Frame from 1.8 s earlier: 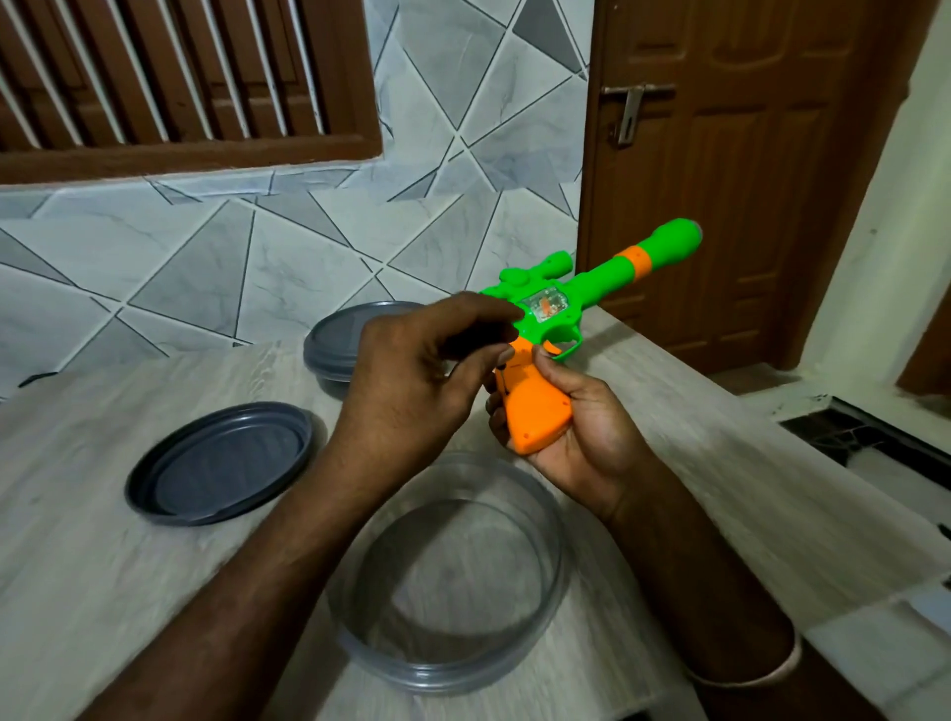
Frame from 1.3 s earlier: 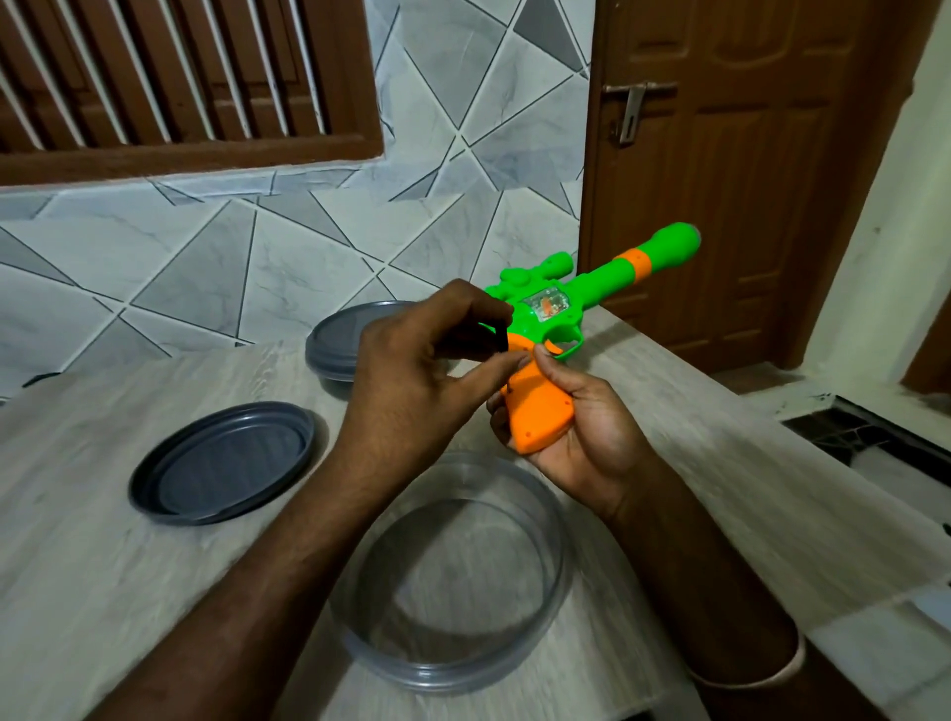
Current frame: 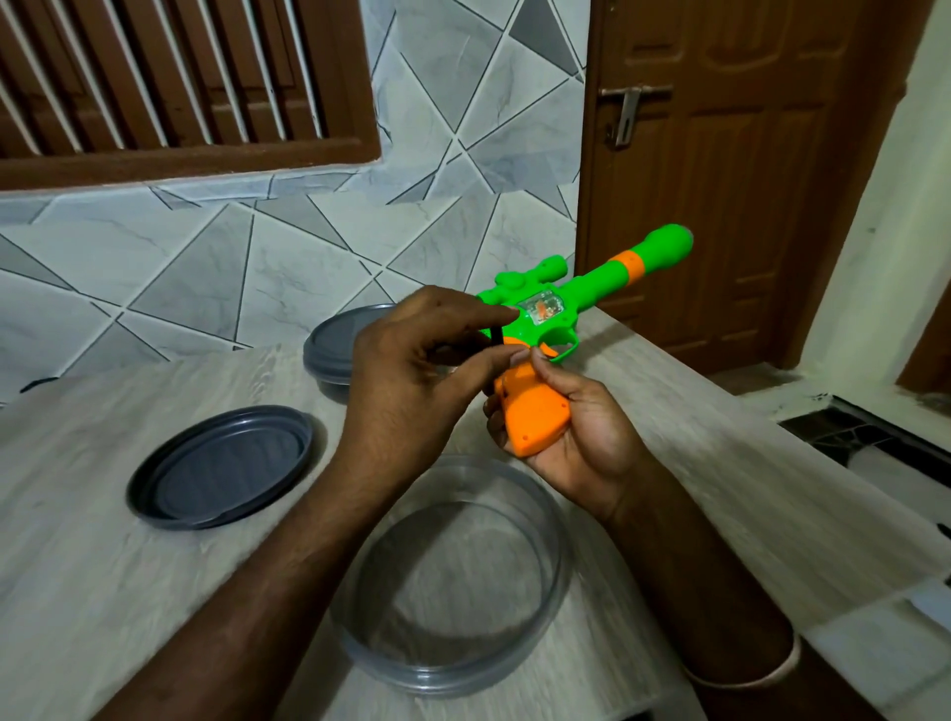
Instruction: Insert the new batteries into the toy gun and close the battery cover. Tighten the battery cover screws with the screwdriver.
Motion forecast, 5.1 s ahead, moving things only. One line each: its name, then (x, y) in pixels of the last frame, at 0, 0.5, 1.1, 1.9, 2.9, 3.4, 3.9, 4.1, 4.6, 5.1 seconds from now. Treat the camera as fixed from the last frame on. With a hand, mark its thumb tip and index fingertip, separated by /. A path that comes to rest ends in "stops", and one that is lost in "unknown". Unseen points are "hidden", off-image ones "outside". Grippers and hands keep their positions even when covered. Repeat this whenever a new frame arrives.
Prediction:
green and orange toy gun: (547, 309) (546, 306) (547, 306) (547, 305) (550, 305) (603, 372) (595, 386) stops
small black screwdriver: (496, 339) (497, 362) (498, 360) (499, 363) (472, 328) (460, 338) (493, 360) (491, 362) (503, 368) (514, 375)
left hand: (510, 347)/(504, 315) (503, 338)/(494, 319) (493, 334)/(496, 319) (497, 342)/(495, 323) (459, 315)/(454, 277) (451, 327)/(450, 297) (479, 354)/(481, 326) (478, 357)/(480, 328) (494, 372)/(497, 339) (518, 383)/(523, 359)
right hand: (524, 347)/(486, 353) (523, 347)/(480, 352) (526, 349)/(483, 357) (524, 347)/(483, 348) (529, 365)/(508, 366) (640, 406)/(637, 426) (632, 422)/(632, 382) (641, 460)/(627, 381) (656, 451)/(632, 388) (653, 453)/(631, 387)

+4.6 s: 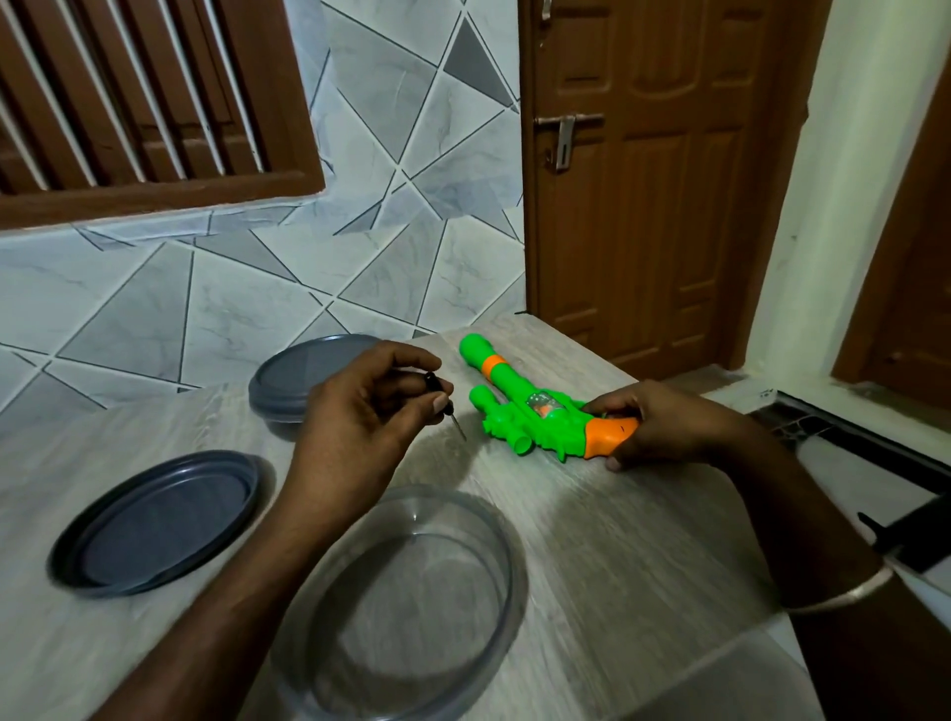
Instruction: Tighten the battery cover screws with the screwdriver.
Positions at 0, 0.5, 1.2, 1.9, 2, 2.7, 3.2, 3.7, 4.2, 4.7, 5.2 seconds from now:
green and orange toy gun: (541, 413) (541, 413) (542, 417) (528, 434) stops
small black screwdriver: (443, 398) (452, 406) (496, 482) (544, 567) stops
round grey lid: (156, 522) (156, 522) (156, 522) (156, 522) (156, 522) (193, 504) (222, 443) (367, 468) (402, 597) (396, 565) (393, 561)
clear round plastic box: (395, 610) (395, 610) (395, 610) (395, 610) (395, 610) (395, 610) (395, 610) (395, 610) (395, 610) (407, 683) (405, 677)
left hand: (437, 402)/(436, 369) (459, 412)/(462, 388) (567, 531)/(602, 537) (405, 429)/(422, 425) (320, 430)/(340, 426) (203, 507)/(171, 535) (185, 448)/(190, 442) (276, 431)/(310, 421) (346, 490)/(354, 496) (347, 502)/(354, 497) (343, 509)/(354, 520)
right hand: (605, 465)/(580, 403) (603, 467)/(579, 403) (597, 469)/(570, 405) (476, 429)/(443, 396) (410, 434)/(377, 400) (248, 486)/(253, 486) (284, 440)/(257, 405) (422, 381)/(408, 369) (480, 506)/(460, 489) (458, 487)/(448, 476) (458, 500)/(444, 478)

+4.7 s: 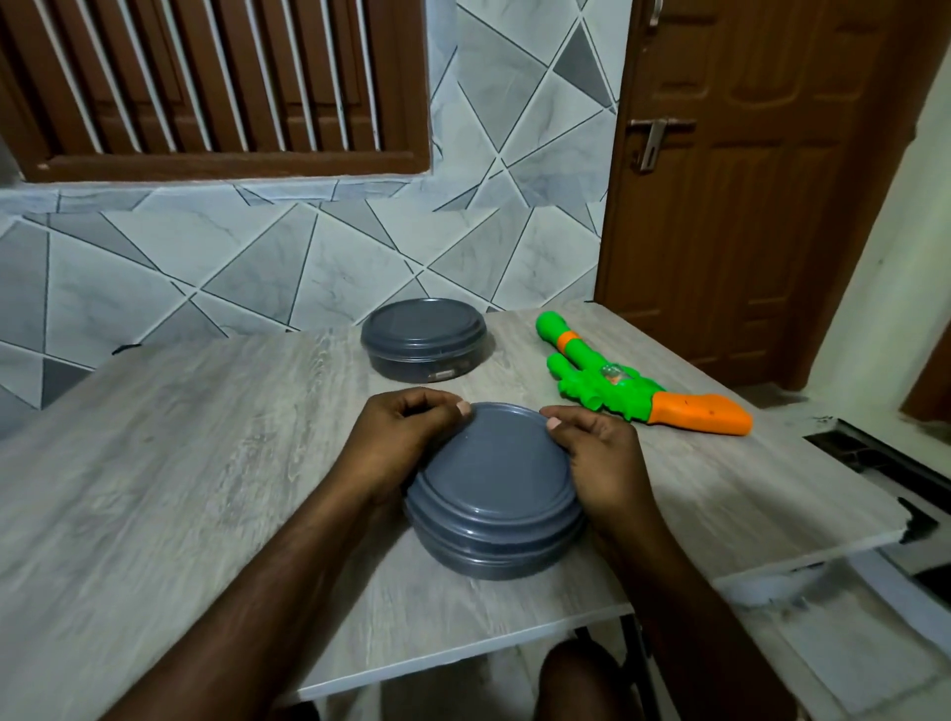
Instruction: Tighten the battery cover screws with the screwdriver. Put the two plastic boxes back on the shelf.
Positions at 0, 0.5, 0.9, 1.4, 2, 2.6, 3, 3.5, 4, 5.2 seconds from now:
small black screwdriver: (625, 472) (625, 472) (625, 472) (625, 472) (625, 472) (625, 472) (625, 472) (625, 472) (636, 415) hidden
round grey lid: (495, 468) (492, 466) (489, 434) (485, 426) (476, 430) (473, 439) (470, 452) (473, 452) (473, 452) (494, 353)
clear round plastic box: (495, 556) (493, 552) (488, 522) (487, 512) (479, 513) (476, 520) (462, 527) (470, 525) (470, 525) (496, 428)
round plastic box with grey lid: (425, 339) (425, 339) (425, 339) (425, 339) (425, 339) (425, 339) (425, 339) (425, 339) (425, 339) (407, 323)
left hand: (467, 412)/(469, 411) (461, 418)/(465, 430) (445, 390)/(458, 393) (445, 392)/(460, 409) (449, 399)/(453, 406) (435, 397)/(450, 403) (440, 413)/(432, 398) (414, 367)/(413, 350) (399, 373)/(403, 366) (385, 316)/(406, 326)
right hand: (547, 420)/(538, 412) (544, 431)/(533, 414) (535, 388)/(528, 385) (536, 386)/(529, 389) (531, 389)/(518, 391) (525, 402)/(516, 405) (515, 413)/(515, 402) (599, 453)/(620, 435) (605, 425)/(608, 410) (544, 333)/(533, 332)

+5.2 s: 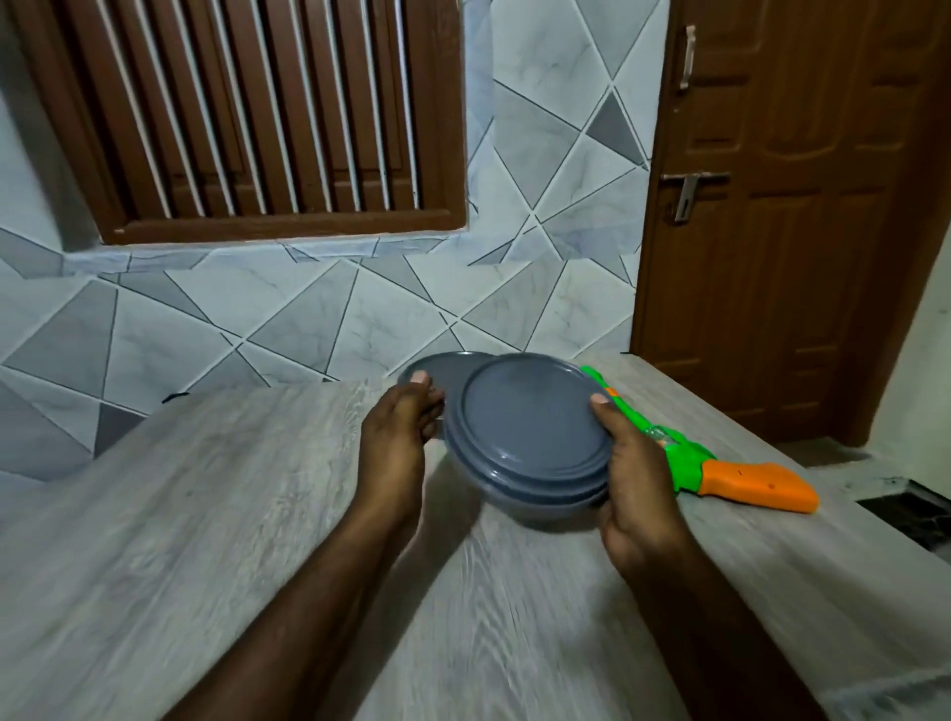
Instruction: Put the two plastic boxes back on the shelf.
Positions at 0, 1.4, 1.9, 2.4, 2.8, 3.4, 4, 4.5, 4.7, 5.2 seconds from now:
round grey lid: (532, 421) (564, 372) (513, 345) (492, 286) (499, 198) (447, 112) (343, 177) (323, 139) (405, 96) outside
clear round plastic box: (535, 504) (559, 451) (512, 424) (490, 335) (501, 239) (455, 145) (354, 207) (356, 181) (451, 148) (679, 70)
round plastic box with grey lid: (441, 379) (425, 371) (399, 372) (402, 331) (411, 289) (324, 251) (246, 304) (189, 273) (232, 222) (386, 115)
left hand: (421, 380)/(442, 389) (387, 356)/(356, 373) (358, 354)/(335, 362) (370, 303)/(353, 314) (386, 227)/(363, 247) (272, 137)/(237, 167) (177, 214)/(148, 245) (126, 174)/(81, 207) (187, 95)/(134, 126) outside
right hand: (584, 400)/(572, 397) (621, 358)/(598, 351) (569, 325)/(550, 332) (533, 272)/(519, 281) (547, 188)/(535, 209) (498, 95)/(485, 127) (388, 153)/(381, 182) (367, 118)/(355, 135) (445, 74)/(427, 90) outside

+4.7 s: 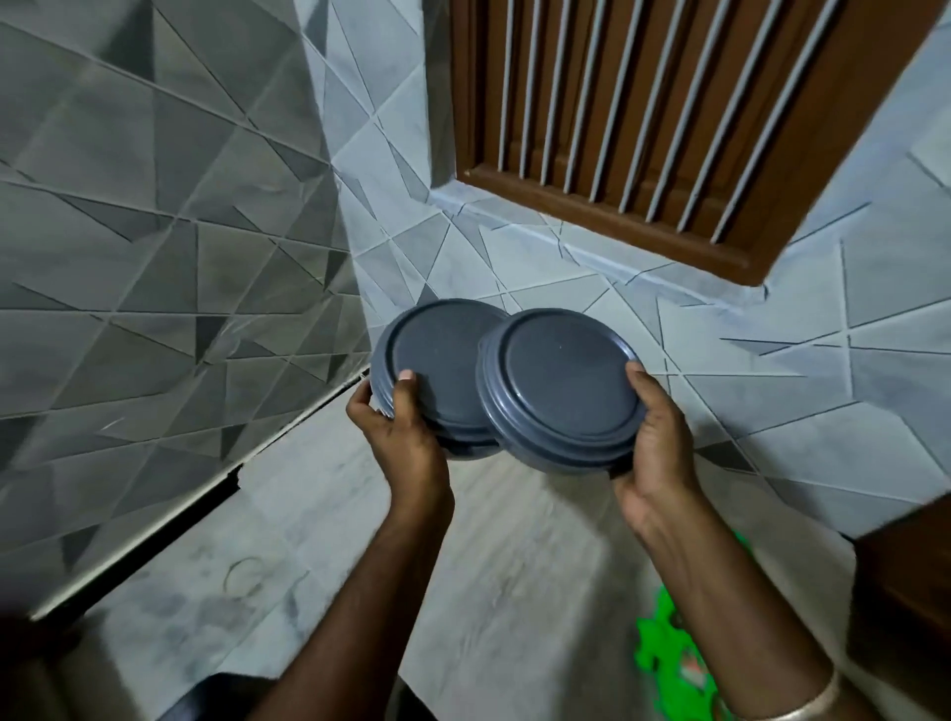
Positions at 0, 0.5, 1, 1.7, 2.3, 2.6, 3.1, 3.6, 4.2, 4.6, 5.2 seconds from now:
round grey lid: (563, 382) (721, 524) (800, 617) hidden hidden hidden hidden hidden hidden hidden outside
clear round plastic box: (556, 461) (728, 663) outside hidden hidden hidden hidden hidden hidden hidden outside
round plastic box with grey lid: (441, 375) (485, 521) (524, 596) outside hidden hidden hidden hidden hidden hidden outside
left hand: (406, 373)/(382, 376) (418, 529)/(377, 526) (454, 616)/(407, 602) unknown
right hand: (623, 363)/(603, 363) (802, 489)/(767, 483) (906, 587)/(835, 553) unknown

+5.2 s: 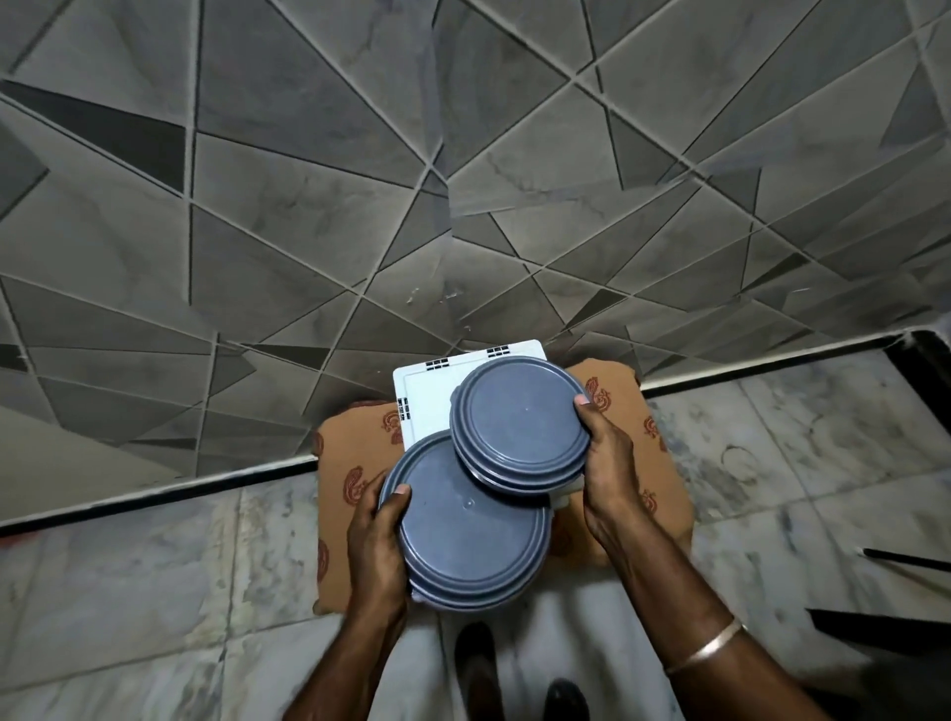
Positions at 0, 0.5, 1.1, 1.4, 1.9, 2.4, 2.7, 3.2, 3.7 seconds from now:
small black screwdriver: hidden hidden (595, 457) (634, 526) (584, 545) (556, 507) (553, 501) (552, 499) hidden
round plastic box with grey lid: (464, 520) (423, 525) (491, 573) (529, 628) (503, 600) (484, 529) (492, 527) (488, 529) (490, 514)
left hand: (404, 492)/(406, 469) (367, 502)/(360, 487) (428, 549)/(424, 523) (465, 600)/(461, 574) (454, 602)/(450, 585) (446, 529)/(432, 518) (455, 525)/(438, 516) (472, 529)/(429, 522) (469, 522)/(453, 510)
right hand: (574, 400)/(556, 404) (558, 418)/(548, 422) (590, 457)/(604, 441) (625, 530)/(633, 508) (597, 569)/(586, 545) (558, 527)/(557, 507) (552, 518)/(556, 503) (562, 509)/(565, 496) (547, 498)/(553, 496)

